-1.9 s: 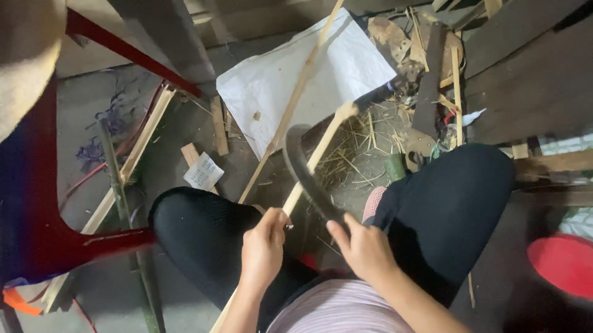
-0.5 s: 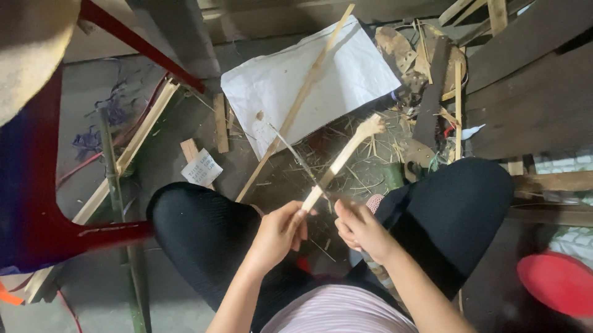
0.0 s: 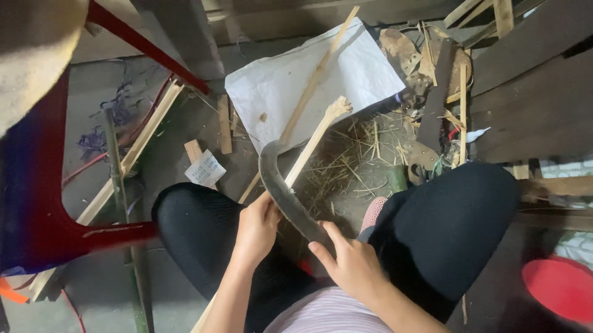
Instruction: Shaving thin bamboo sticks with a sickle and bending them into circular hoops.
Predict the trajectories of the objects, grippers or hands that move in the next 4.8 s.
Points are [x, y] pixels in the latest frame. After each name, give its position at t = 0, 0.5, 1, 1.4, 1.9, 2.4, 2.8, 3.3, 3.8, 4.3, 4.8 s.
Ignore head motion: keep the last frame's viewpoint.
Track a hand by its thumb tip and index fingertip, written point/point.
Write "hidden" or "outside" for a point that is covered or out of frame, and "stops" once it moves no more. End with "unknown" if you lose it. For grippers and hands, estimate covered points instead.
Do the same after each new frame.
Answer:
sickle with curved blade: [315, 233] [312, 243] [313, 248] [311, 247] [307, 252] [312, 251] [318, 237] [315, 235] [321, 230] [311, 245] [324, 224]
thin bamboo strip with frayed end: [269, 211] [264, 221] [270, 225] [271, 228] [264, 230] [269, 229] [282, 233] [267, 224] [278, 231] [266, 226] [280, 234]
left hand: [277, 206]/[284, 195] [276, 214]/[284, 212] [276, 229]/[280, 225] [277, 237]/[282, 229] [269, 232]/[274, 228] [272, 233]/[281, 220] [290, 233]/[295, 226] [277, 213]/[286, 206] [282, 229]/[289, 227] [274, 223]/[283, 208] [283, 234]/[292, 235]
right hand: [314, 245]/[322, 224] [311, 254]/[322, 241] [312, 257]/[329, 254] [309, 255]/[329, 249] [308, 262]/[322, 257] [311, 260]/[325, 255] [318, 246]/[334, 243] [317, 248]/[330, 245] [323, 239]/[336, 233] [315, 255]/[329, 251] [321, 234]/[335, 231]

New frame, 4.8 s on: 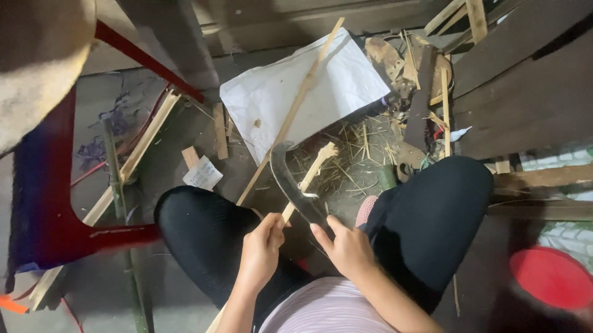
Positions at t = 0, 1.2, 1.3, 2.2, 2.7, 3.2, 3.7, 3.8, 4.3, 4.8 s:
sickle with curved blade: [318, 219] [327, 216] [327, 220] [320, 233] [323, 228] [336, 210] [310, 242] [311, 244] [309, 244] [334, 210]
thin bamboo strip with frayed end: [275, 229] [270, 230] [271, 227] [271, 224] [268, 228] [271, 235] [260, 231] [259, 233] [255, 234] [258, 239]
left hand: [278, 229]/[287, 230] [278, 224]/[286, 224] [277, 222]/[285, 221] [277, 216]/[285, 214] [276, 220]/[284, 218] [282, 223]/[291, 229] [275, 217]/[283, 209] [273, 219]/[279, 211] [270, 224]/[277, 219] [271, 221]/[278, 228]
right hand: [315, 229]/[328, 226] [323, 229]/[337, 235] [326, 229]/[337, 229] [323, 241]/[335, 244] [325, 237]/[336, 244] [337, 220]/[346, 229] [312, 252]/[326, 254] [313, 256]/[324, 253] [313, 251]/[326, 255] [332, 227]/[344, 238]

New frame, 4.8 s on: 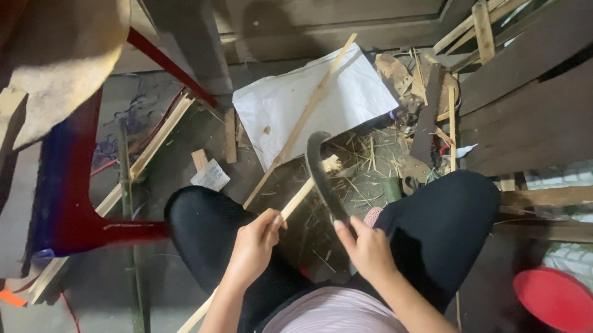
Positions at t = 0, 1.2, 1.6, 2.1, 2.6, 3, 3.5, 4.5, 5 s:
sickle with curved blade: [338, 214] [342, 220] [337, 211] [320, 243] [369, 199] [370, 198] [327, 227] [297, 252] [337, 205]
thin bamboo strip with frayed end: [262, 238] [259, 240] [263, 237] [255, 236] [250, 228] [247, 219] [263, 219] [226, 246] [237, 248]
left hand: [276, 221]/[283, 228] [271, 224]/[277, 238] [275, 226]/[280, 239] [265, 226]/[270, 231] [259, 210]/[270, 214] [261, 200]/[266, 201] [276, 202]/[279, 202] [253, 231]/[256, 220] [268, 228]/[271, 224]
right hand: [336, 230]/[347, 242] [331, 235]/[347, 241] [333, 232]/[350, 228] [325, 250]/[334, 247] [380, 201]/[373, 229] [377, 199]/[372, 225] [329, 237]/[329, 245] [297, 262]/[311, 256] [340, 218]/[350, 233]

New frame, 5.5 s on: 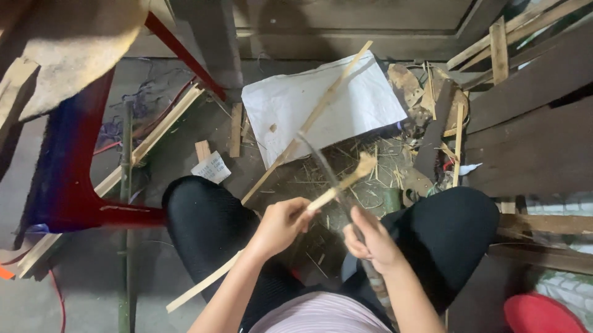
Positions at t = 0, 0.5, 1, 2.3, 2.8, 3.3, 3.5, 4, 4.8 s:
sickle with curved blade: [349, 210] [373, 207] [375, 204] [317, 239] [290, 260] stops
thin bamboo strip with frayed end: [276, 227] [292, 238] [292, 210] [263, 114] [237, 70] [310, 128] [312, 127] [302, 66] [308, 51]
left hand: [309, 215]/[313, 213] [283, 248]/[291, 254] [283, 220]/[292, 223] [269, 126]/[270, 115] [274, 107]/[252, 84] [204, 116]/[164, 68] [190, 117]/[177, 94] [207, 129]/[204, 126] [214, 144]/[190, 115]
right hand: [359, 209]/[336, 196] [381, 193]/[351, 181] [382, 194]/[357, 179] [311, 197]/[318, 202] [347, 163]/[344, 151] [423, 179]/[411, 161] [435, 179]/[429, 160] [396, 134]/[388, 122] [391, 137]/[382, 127]

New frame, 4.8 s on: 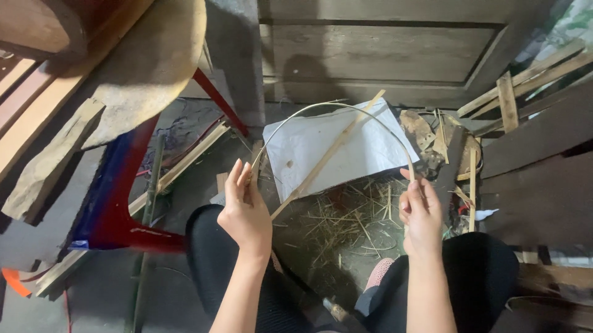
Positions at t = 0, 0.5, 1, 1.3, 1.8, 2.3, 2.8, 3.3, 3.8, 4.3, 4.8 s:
thin bamboo strip with frayed end: [339, 105] [350, 110] [352, 189] [321, 190] [339, 210] [334, 139] [319, 107] [322, 101] [318, 104] [318, 109] [319, 109]
left hand: [251, 182]/[234, 157] [265, 192]/[256, 171] [232, 212]/[230, 186] [255, 227]/[235, 178] [257, 240]/[250, 181] [245, 201]/[250, 228] [250, 176]/[270, 206] [243, 195]/[287, 199] [242, 202]/[287, 201] [245, 206]/[287, 206] [246, 206]/[288, 204]
right hand: [413, 181]/[403, 171] [421, 182]/[412, 171] [470, 225]/[454, 213] [458, 222]/[439, 214] [464, 233]/[446, 219] [439, 187]/[424, 177] [389, 174]/[369, 168] [390, 180]/[375, 177] [388, 185]/[371, 183] stops

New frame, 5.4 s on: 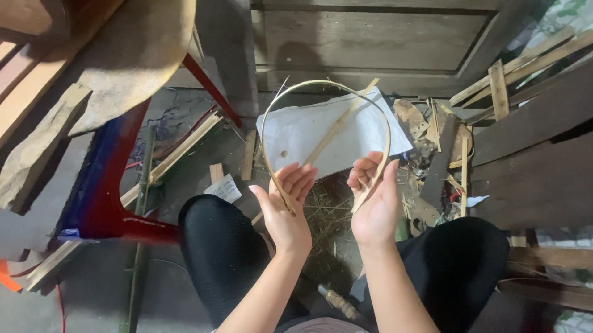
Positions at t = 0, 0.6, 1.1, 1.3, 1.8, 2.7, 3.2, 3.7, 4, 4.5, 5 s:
sickle with curved blade: [309, 280] [309, 280] [309, 280] [309, 280] [309, 280] [309, 280] [309, 280] [286, 259] [297, 240] [363, 221] [347, 237]
thin bamboo strip with frayed end: [324, 81] [343, 121] [335, 198] [317, 202] [319, 202] [311, 188] [278, 199] [266, 202] [253, 202] [261, 192] [336, 211]
left hand: [248, 187]/[298, 163] [245, 194]/[271, 213] [252, 242]/[219, 195] [309, 232]/[292, 202] [303, 210]/[288, 217] [294, 195]/[280, 211] [278, 204]/[274, 222] [266, 205]/[271, 218] [250, 202]/[262, 213] [259, 197]/[267, 205] [311, 238]/[315, 234]
right hand: [400, 162]/[372, 155] [427, 153]/[413, 162] [439, 194]/[431, 196] [415, 195]/[410, 196] [348, 195]/[366, 195] [335, 187]/[350, 197] [311, 216]/[313, 211] [297, 265]/[300, 266] [296, 246]/[298, 243] [370, 229]/[357, 218] [330, 258]/[342, 228]

